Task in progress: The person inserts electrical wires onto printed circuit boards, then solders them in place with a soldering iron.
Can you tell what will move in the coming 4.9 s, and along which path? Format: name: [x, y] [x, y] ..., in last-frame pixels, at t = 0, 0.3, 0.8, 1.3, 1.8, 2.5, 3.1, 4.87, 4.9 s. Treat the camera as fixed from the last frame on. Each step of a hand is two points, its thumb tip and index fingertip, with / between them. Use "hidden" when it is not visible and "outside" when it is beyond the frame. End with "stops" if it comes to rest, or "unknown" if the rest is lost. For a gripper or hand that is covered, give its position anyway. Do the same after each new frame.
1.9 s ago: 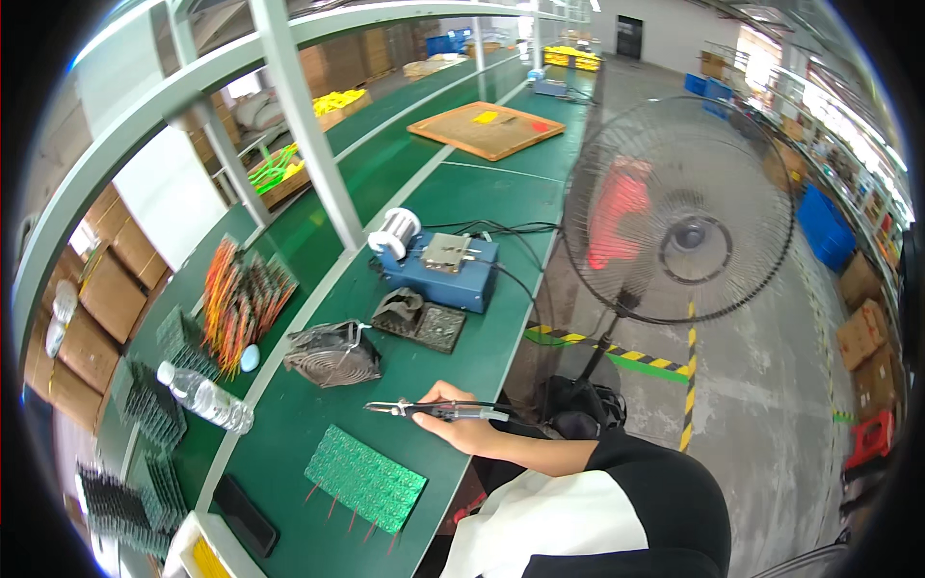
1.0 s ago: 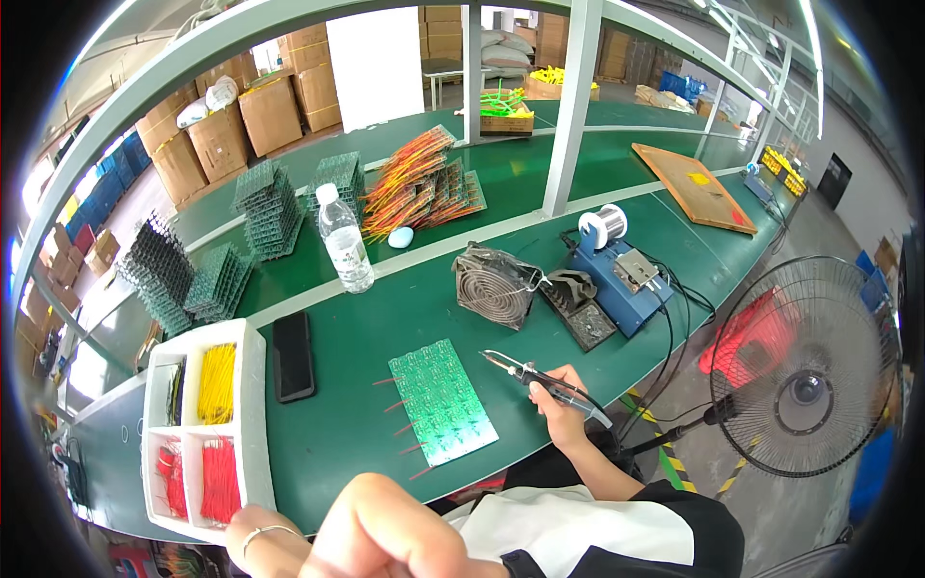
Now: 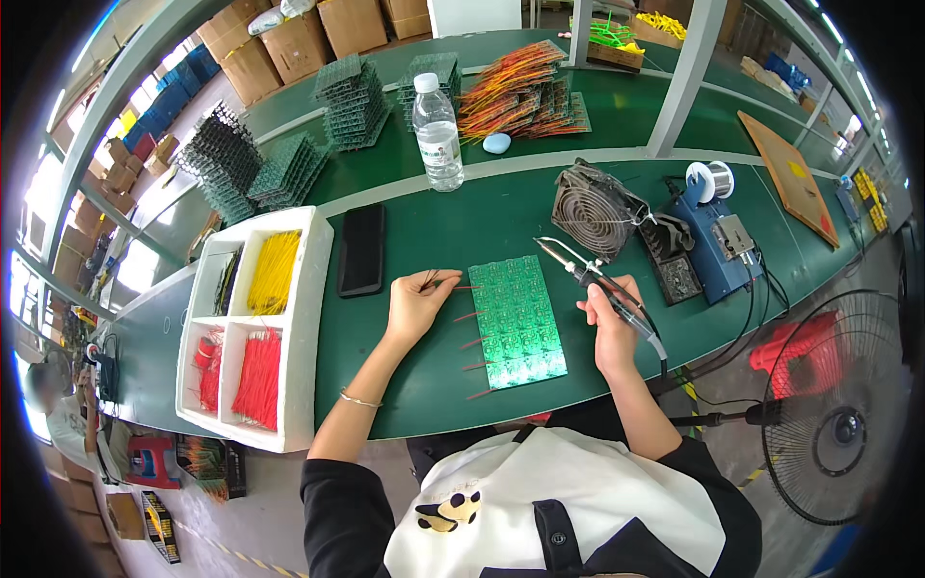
soldering iron: [600, 286] [578, 297] [575, 303] [571, 301] [564, 312] [561, 319] [556, 322] [575, 334] [571, 335]
bunch of black wires: [429, 282] [434, 279] [422, 278] [426, 278] [436, 280] [432, 277] [433, 279] [442, 321] [442, 321]
left hand: [453, 282]/[454, 277] [454, 282]/[455, 278] [444, 277]/[446, 276] [449, 283]/[447, 283] [456, 291]/[453, 289] [454, 291]/[451, 290] [455, 292]/[452, 291] [450, 317]/[455, 311] [452, 318]/[458, 311]
right hand: [591, 289]/[600, 291] [564, 302]/[576, 300] [558, 303]/[570, 301] [560, 305]/[574, 307] [552, 311]/[568, 313] [546, 319]/[562, 321] [540, 321]/[558, 324] [565, 332]/[579, 332] [562, 334]/[577, 334]

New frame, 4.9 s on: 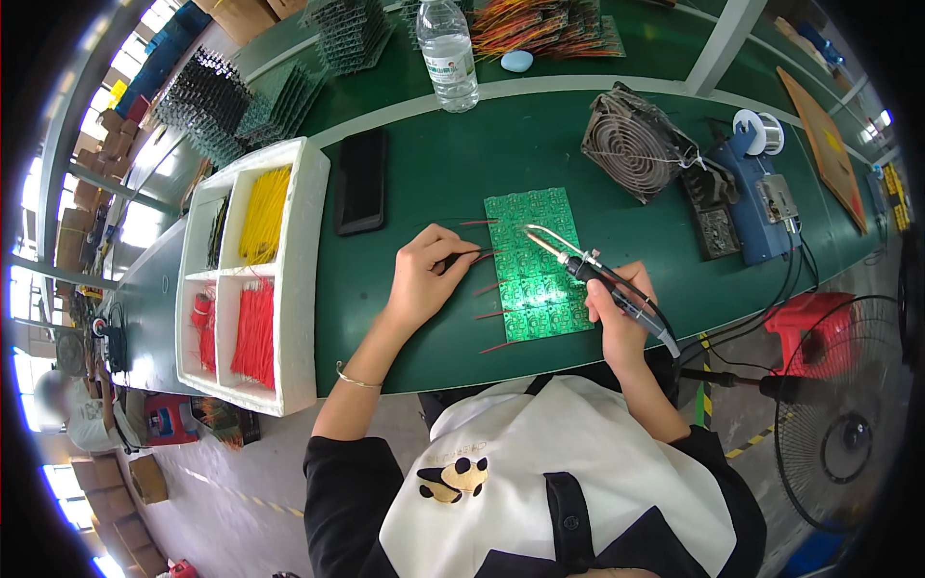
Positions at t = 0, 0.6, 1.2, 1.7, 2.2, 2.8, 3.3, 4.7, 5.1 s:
soldering iron: [601, 282] [589, 287] [590, 287] [593, 286] [590, 289] [585, 291] stops
right hand: [592, 280]/[607, 281] [576, 288]/[594, 290] [578, 289]/[596, 291] [579, 289]/[598, 291] [576, 289]/[593, 293] stops

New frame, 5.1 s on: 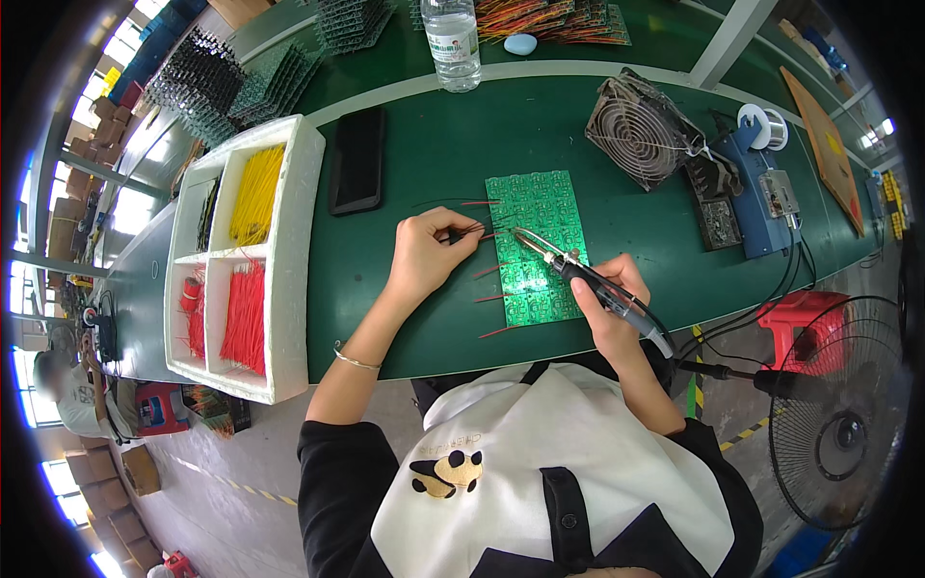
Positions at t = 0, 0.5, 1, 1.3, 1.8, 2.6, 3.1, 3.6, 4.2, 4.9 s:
soldering iron: [588, 280] [596, 276] [601, 271] [603, 280] [604, 294] [593, 311] [589, 315] [591, 315] [585, 306] [610, 309]
bunch of black wires: [457, 234] [456, 233] [428, 222] [408, 246] [455, 275] [465, 279] [464, 279] [464, 279] [427, 278] [463, 296]
left hand: [474, 233]/[474, 228] [474, 230]/[474, 226] [442, 219]/[443, 217] [421, 246]/[423, 236] [472, 272]/[474, 262] [477, 275]/[480, 262] [476, 272]/[479, 261] [476, 272]/[479, 263] [444, 261]/[447, 251] [479, 286]/[477, 280]
right hand: [573, 279]/[592, 281] [582, 275]/[599, 279] [589, 272]/[606, 273] [589, 279]/[607, 281] [589, 295]/[607, 296] [579, 314]/[596, 315] [575, 318]/[590, 316] [578, 319]/[593, 317] [569, 309]/[587, 303] [596, 312]/[614, 310]

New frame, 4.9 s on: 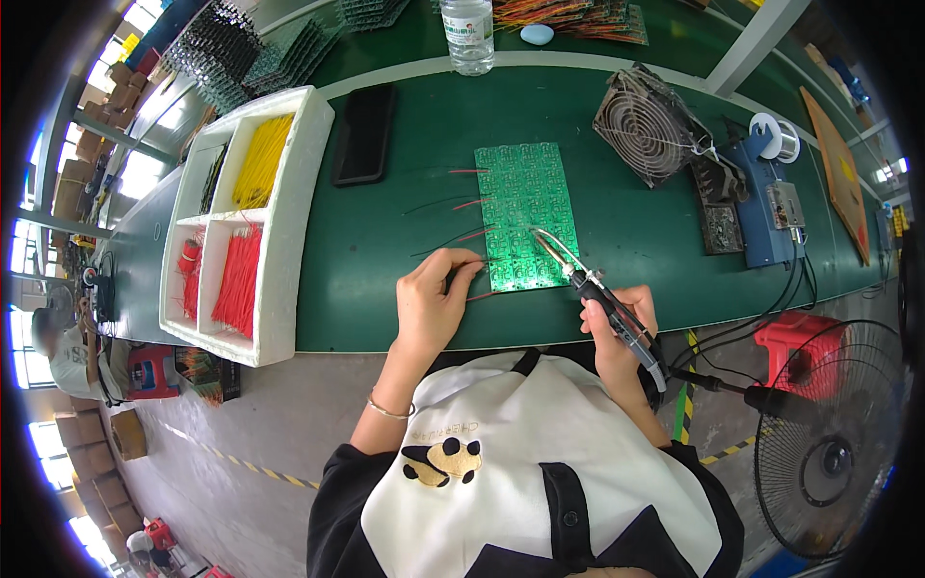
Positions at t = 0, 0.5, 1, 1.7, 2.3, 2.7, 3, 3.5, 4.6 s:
soldering iron: [603, 302] [584, 313] [579, 315] [583, 314] [579, 317] [587, 311] [587, 311] [619, 298] [603, 319]
green circuit board panel: [526, 217] [526, 217] [526, 217] [526, 217] [526, 217] [526, 217] [526, 217] [526, 217] [530, 197]
bunch of black wires: [455, 275] [463, 279] [465, 280] [464, 277] [461, 276] [460, 277] [461, 276] [433, 293] [470, 283]
left hand: [473, 266]/[472, 259] [474, 271]/[472, 267] [474, 274]/[472, 270] [475, 273]/[472, 270] [473, 272]/[470, 267] [473, 270]/[471, 266] [473, 272]/[471, 267] [457, 287]/[434, 287] [485, 286]/[494, 264]
right hand: [588, 303]/[607, 303] [569, 317]/[588, 313] [565, 319]/[584, 316] [570, 319]/[589, 315] [566, 323]/[583, 317] [573, 318]/[593, 314] [575, 317]/[594, 312] [614, 297]/[623, 301] [589, 323]/[607, 316]

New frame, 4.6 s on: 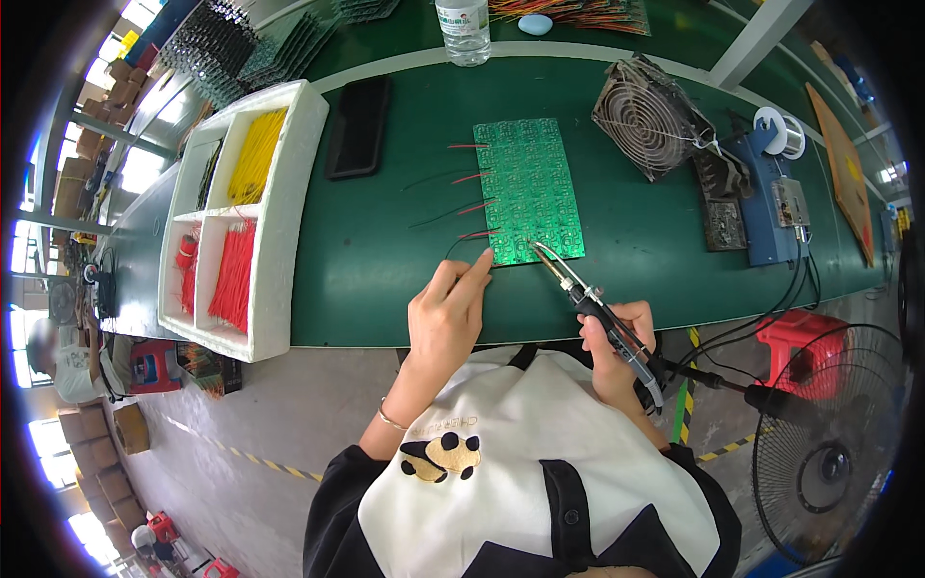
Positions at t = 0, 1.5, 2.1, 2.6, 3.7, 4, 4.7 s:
soldering iron: [601, 316] [589, 326] [583, 328] [595, 322] [588, 326] [589, 325] [594, 320]
green circuit board panel: [528, 191] [528, 210] stops
right hand: [586, 320]/[605, 313] [574, 332]/[594, 326] [569, 332]/[589, 328] [583, 324]/[602, 321] stops

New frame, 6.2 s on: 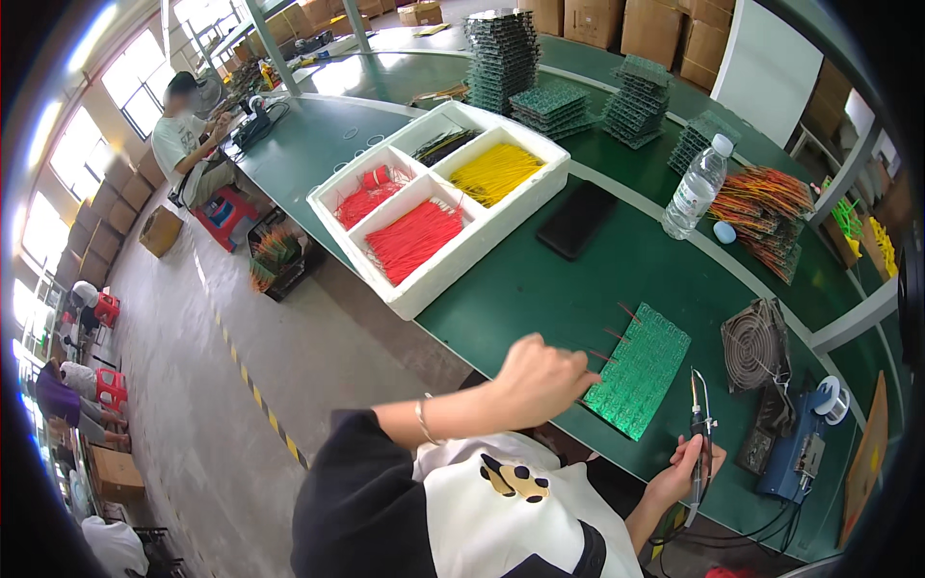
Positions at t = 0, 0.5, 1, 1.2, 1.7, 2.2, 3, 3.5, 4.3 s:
small bunch of yellow wires: hidden hidden [498, 144] [493, 144] [491, 100] [488, 133] [493, 157] [561, 128] [647, 295]
left hand: [592, 369]/[572, 368] [507, 167]/[501, 163] [494, 143]/[497, 147] [493, 142]/[496, 147] [493, 110]/[495, 117] [500, 137]/[494, 138] [492, 170]/[490, 165] [552, 150]/[545, 144] [633, 299]/[630, 294]

